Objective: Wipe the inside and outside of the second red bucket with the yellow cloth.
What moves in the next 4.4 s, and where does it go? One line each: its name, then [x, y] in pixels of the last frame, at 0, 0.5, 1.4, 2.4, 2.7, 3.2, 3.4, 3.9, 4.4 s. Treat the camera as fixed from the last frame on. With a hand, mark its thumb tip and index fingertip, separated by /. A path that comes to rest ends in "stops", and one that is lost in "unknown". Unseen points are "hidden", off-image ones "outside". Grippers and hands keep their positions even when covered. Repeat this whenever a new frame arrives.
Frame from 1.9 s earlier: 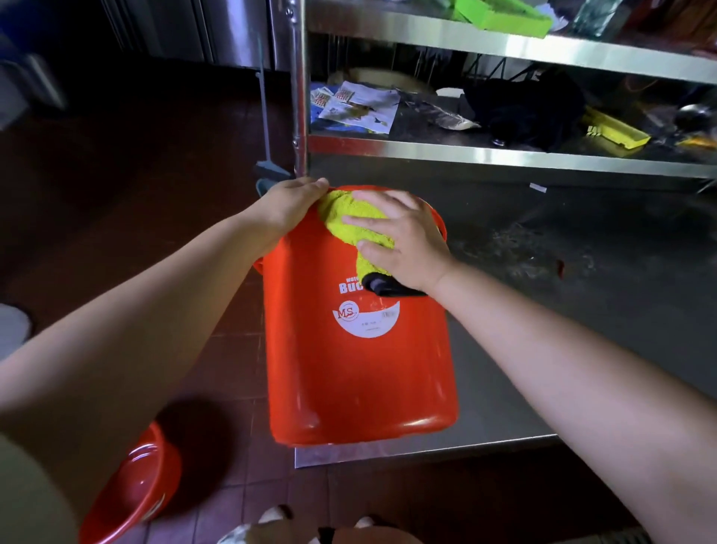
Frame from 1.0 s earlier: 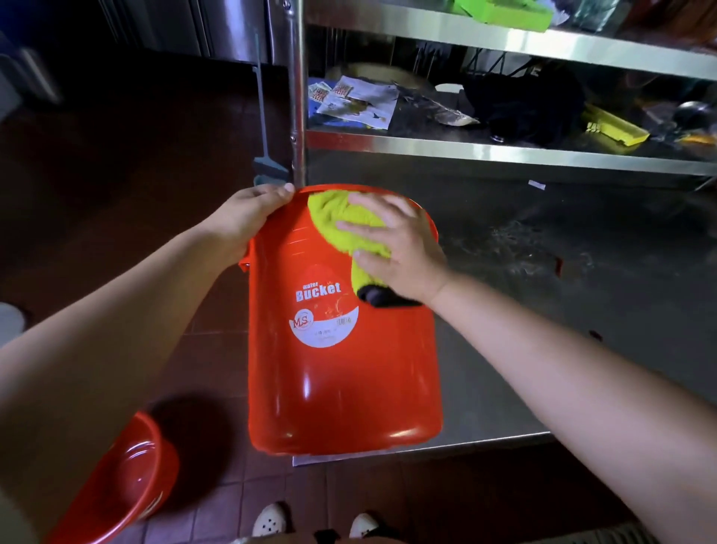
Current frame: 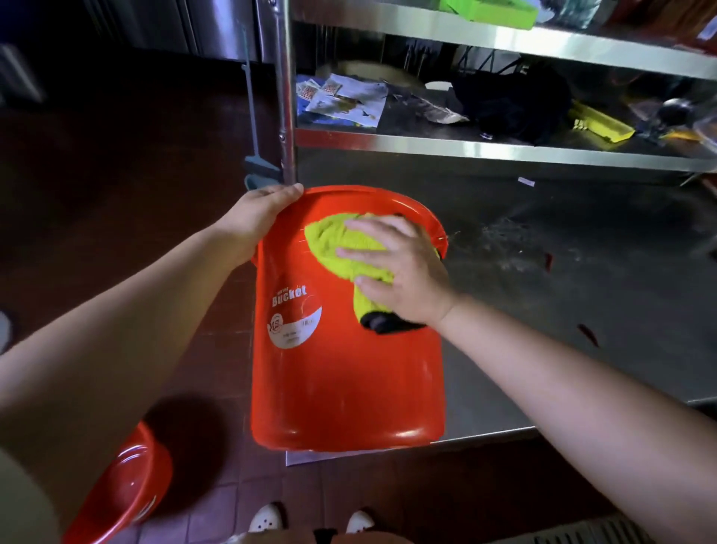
red plastic bucket: [347, 321] [347, 323] [340, 332] [352, 339] [344, 331] [345, 335] [340, 340] [338, 337] [342, 334]
yellow cloth with black trim: [365, 265] [362, 319] [358, 283] [375, 299] [363, 399] [370, 257] [361, 295] [363, 368] [368, 268]
left hand: [302, 185]/[305, 201] [325, 182]/[329, 185] [285, 193]/[294, 206] [286, 204]/[284, 227] [298, 192]/[317, 197] [330, 189]/[330, 192] [319, 196]/[322, 204] [310, 195]/[314, 213] [293, 193]/[297, 211]
right hand: [355, 271]/[339, 252] [337, 338]/[321, 312] [338, 292]/[325, 265] [351, 313]/[338, 285] [341, 439]/[317, 412] [355, 255]/[342, 234] [339, 305]/[326, 281] [356, 389]/[332, 365] [357, 273]/[347, 246]

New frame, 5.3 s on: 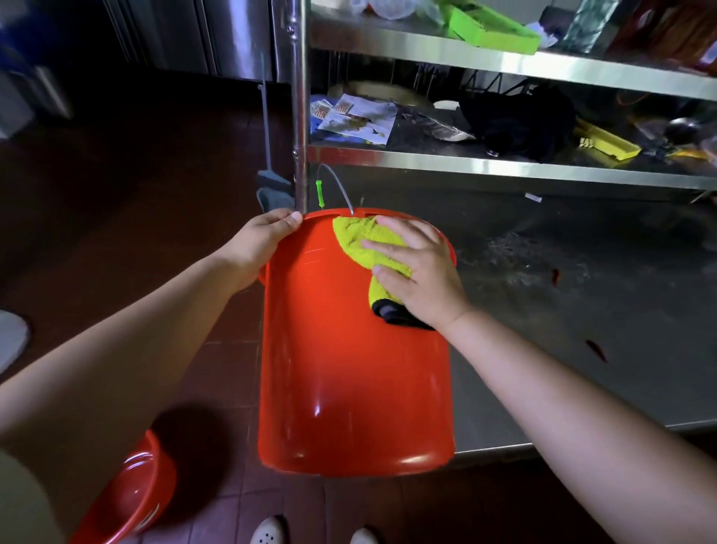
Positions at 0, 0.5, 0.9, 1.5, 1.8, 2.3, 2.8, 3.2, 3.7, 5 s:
red plastic bucket: [356, 343] [352, 355] [338, 358] [341, 334] [345, 335] [342, 338] [342, 338] [343, 332] [342, 329] [342, 337]
yellow cloth with black trim: [382, 265] [370, 406] [372, 273] [361, 405] [363, 318] [363, 304] [370, 322] [356, 249] [370, 383] [377, 282]
left hand: [300, 214]/[305, 230] [372, 213]/[372, 215] [328, 206]/[336, 207] [293, 204]/[301, 222] [298, 203]/[305, 202] [275, 210]/[286, 214] [286, 210]/[295, 227] [273, 207]/[281, 223] [330, 196]/[330, 208] [289, 201]/[289, 223]
right hand: [374, 262]/[364, 242] [356, 437]/[329, 410] [364, 277]/[351, 263] [350, 438]/[322, 416] [349, 331]/[333, 317] [346, 312]/[334, 292] [359, 332]/[344, 314] [340, 251]/[330, 232] [363, 410]/[341, 392] [371, 281]/[359, 263]

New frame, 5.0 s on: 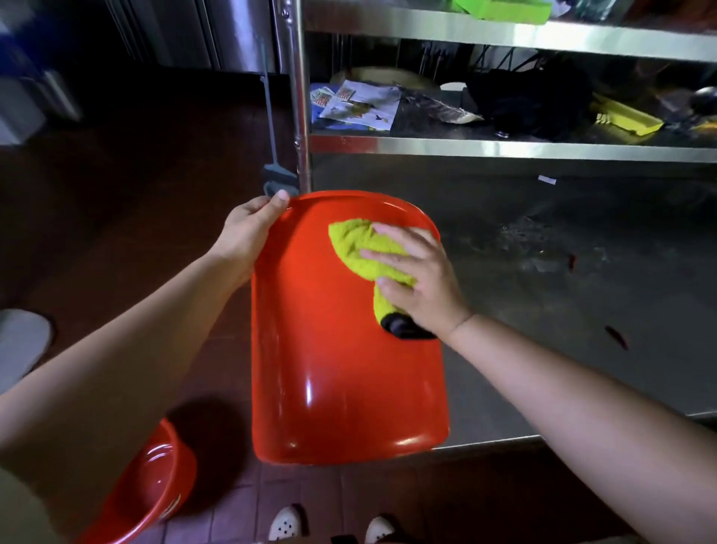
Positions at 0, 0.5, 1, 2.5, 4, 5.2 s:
red plastic bucket: [347, 330] [344, 346] [334, 339] [327, 330] [313, 339] [297, 338]
yellow cloth with black trim: [381, 273] [359, 300] [352, 324] [339, 270] [369, 288] [339, 365]
left hand: [289, 192]/[290, 215] [311, 193]/[319, 208] [313, 192]/[315, 204] [296, 181]/[295, 189] [196, 255]/[212, 270] [235, 233]/[215, 230]
right hand: [375, 271]/[362, 253] [331, 312]/[317, 291] [344, 343]/[323, 328] [316, 268]/[303, 246] [350, 291]/[349, 248] [299, 413]/[281, 358]

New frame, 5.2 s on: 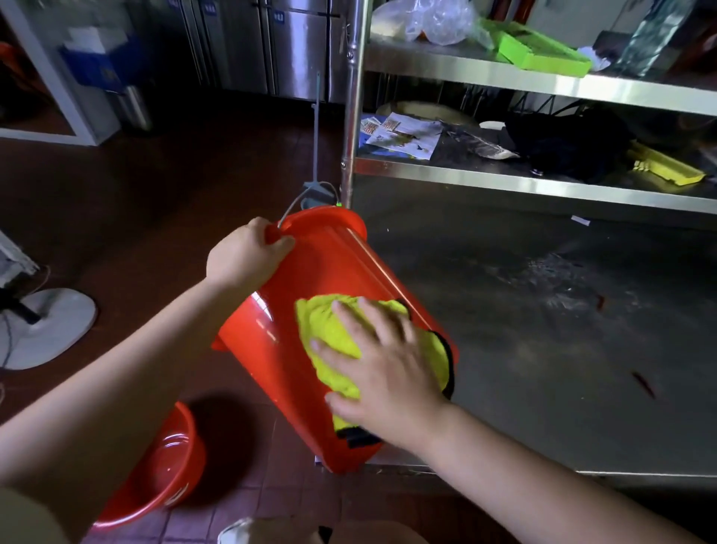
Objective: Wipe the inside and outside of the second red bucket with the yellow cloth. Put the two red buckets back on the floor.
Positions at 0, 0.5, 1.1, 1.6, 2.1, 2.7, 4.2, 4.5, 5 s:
red plastic bucket: [328, 334] [314, 345] [319, 352] [324, 345] [318, 328] [302, 368] [177, 314] [191, 299] [240, 330]
yellow cloth with black trim: [367, 359] [373, 344] [324, 304] [353, 287] [367, 361] [325, 291] [439, 430] [439, 430] hidden
left hand: [288, 235]/[271, 231] [259, 238]/[236, 269] [236, 233]/[235, 270] [271, 245]/[254, 259] [290, 240]/[269, 247] [229, 307]/[204, 310] [154, 333]/[156, 310] [173, 299]/[176, 297] [214, 362]/[215, 349]
right hand: [328, 395]/[317, 346] [354, 348]/[350, 299] [285, 298]/[275, 260] [315, 282]/[308, 243] [362, 386]/[340, 350] [336, 286]/[323, 257] [221, 278]/[214, 273] [236, 295]/[232, 310] [255, 336]/[262, 340]

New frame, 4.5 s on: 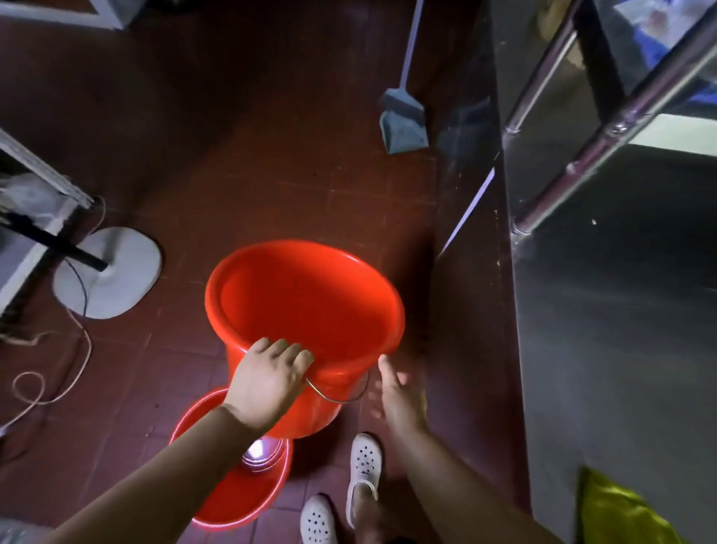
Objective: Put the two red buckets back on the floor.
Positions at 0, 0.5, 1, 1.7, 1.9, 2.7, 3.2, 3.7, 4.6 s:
red plastic bucket: [300, 331] [339, 327] [344, 339] [378, 323] [379, 317] stops
red plastic bucket: [232, 466] [232, 466] [232, 466] [232, 466] [232, 466] [231, 450] [239, 433] [335, 426] [373, 418]
left hand: [295, 375]/[298, 368] [325, 396]/[322, 372] [320, 376]/[300, 354] [352, 359]/[338, 334] [352, 354]/[338, 329] [228, 509]/[230, 493] outside/[212, 524] [286, 518]/[292, 486] [335, 499]/[336, 469]
right hand: [380, 355]/[374, 377] [370, 356]/[377, 359] [372, 372]/[374, 372] [376, 376]/[380, 369] [377, 370]/[380, 363] [262, 480]/[261, 474] [266, 518]/[265, 503] [339, 533]/[336, 508] [376, 512]/[377, 492]

